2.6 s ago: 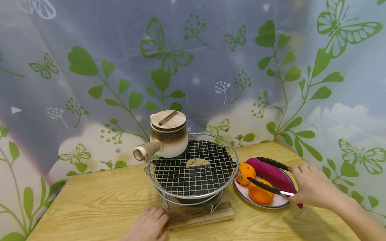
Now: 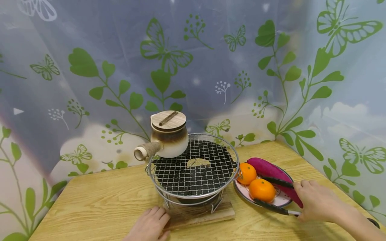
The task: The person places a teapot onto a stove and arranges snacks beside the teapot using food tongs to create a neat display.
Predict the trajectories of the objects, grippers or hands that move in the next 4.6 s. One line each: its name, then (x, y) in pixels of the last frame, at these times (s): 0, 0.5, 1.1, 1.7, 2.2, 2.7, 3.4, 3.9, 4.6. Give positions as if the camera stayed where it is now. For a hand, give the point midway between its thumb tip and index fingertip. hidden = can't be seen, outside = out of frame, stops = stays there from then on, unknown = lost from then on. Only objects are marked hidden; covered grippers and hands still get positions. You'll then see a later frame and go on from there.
black-tipped metal food tongs: (293, 213) (293, 212) (295, 207) (301, 195) (301, 187) (302, 181) (290, 173) (281, 172) (254, 174)
orange: (262, 191) (260, 191) (258, 187) (262, 173) (261, 165) (259, 158) (246, 153) (237, 153) (211, 158)
right hand: (290, 198) (289, 198) (290, 192) (294, 180) (295, 171) (295, 165) (285, 157) (275, 155) (249, 157)

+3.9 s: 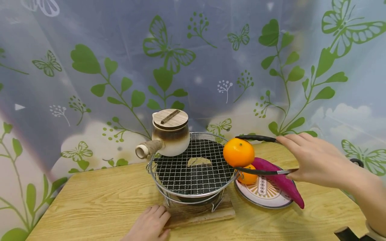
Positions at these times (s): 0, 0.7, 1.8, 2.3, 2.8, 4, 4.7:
black-tipped metal food tongs: (283, 172) (255, 174) (229, 179) (223, 179) (213, 181) (211, 181) (245, 172)
orange: (239, 153) (213, 158) (189, 164) (182, 166) (172, 168) (169, 168) (169, 168)
right hand: (277, 155) (251, 157) (227, 160) (221, 161) (211, 164) (210, 165) (241, 155)

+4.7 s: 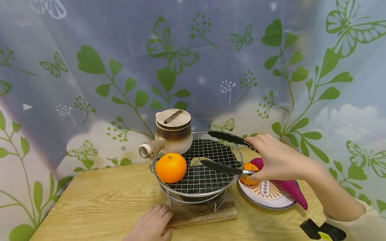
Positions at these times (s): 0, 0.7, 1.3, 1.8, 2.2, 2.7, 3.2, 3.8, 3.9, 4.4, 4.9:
black-tipped metal food tongs: (248, 172) (275, 165) (284, 180) (281, 192) (277, 191) (276, 195) (275, 195) (277, 195) (278, 194) (284, 188) (288, 186)
orange: (249, 174) (249, 174) (249, 174) (249, 174) (249, 174) (249, 174) (250, 174) (250, 172) (252, 171) (254, 166) (257, 161)
right hand: (244, 155) (273, 153) (282, 170) (281, 180) (277, 181) (277, 181) (275, 183) (277, 181) (277, 181) (283, 177) (287, 174)

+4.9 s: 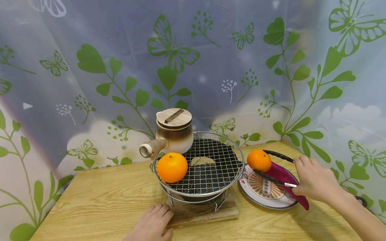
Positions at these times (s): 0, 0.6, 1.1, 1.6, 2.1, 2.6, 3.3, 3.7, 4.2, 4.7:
black-tipped metal food tongs: (289, 185) (292, 181) (295, 175) (298, 170) (297, 168) (294, 167) (285, 171) (278, 173) (271, 180) (268, 184)
orange: (259, 161) (261, 155) (263, 149) (263, 142) (262, 139) (254, 139) (240, 144) (231, 150) (220, 162) (215, 169)
right hand: (288, 174) (292, 169) (295, 162) (297, 157) (298, 154) (296, 152) (282, 155) (274, 156) (264, 161) (260, 164)

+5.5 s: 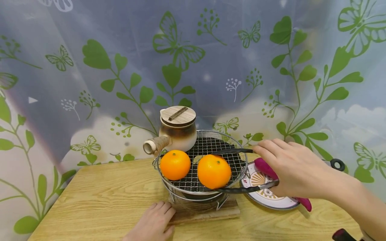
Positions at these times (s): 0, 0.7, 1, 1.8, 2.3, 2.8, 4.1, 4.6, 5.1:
black-tipped metal food tongs: (267, 185) (260, 183) (257, 180) (257, 182) (258, 181) (258, 181) (290, 180) (301, 181) (297, 180)
orange: (214, 171) (209, 169) (209, 166) (209, 168) (209, 167) stops
right hand: (259, 164) (253, 163) (251, 160) (252, 162) (253, 161) (252, 162) (284, 164) (296, 167) (298, 171)

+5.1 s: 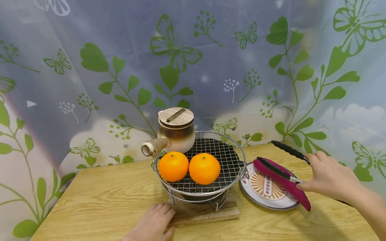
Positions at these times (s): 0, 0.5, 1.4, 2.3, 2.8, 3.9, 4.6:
black-tipped metal food tongs: (296, 180) (296, 184) (295, 194) (295, 195) (295, 193) (291, 196) (288, 194)
right hand: (296, 170) (297, 175) (297, 190) (297, 190) (297, 190) (293, 192) (290, 192)

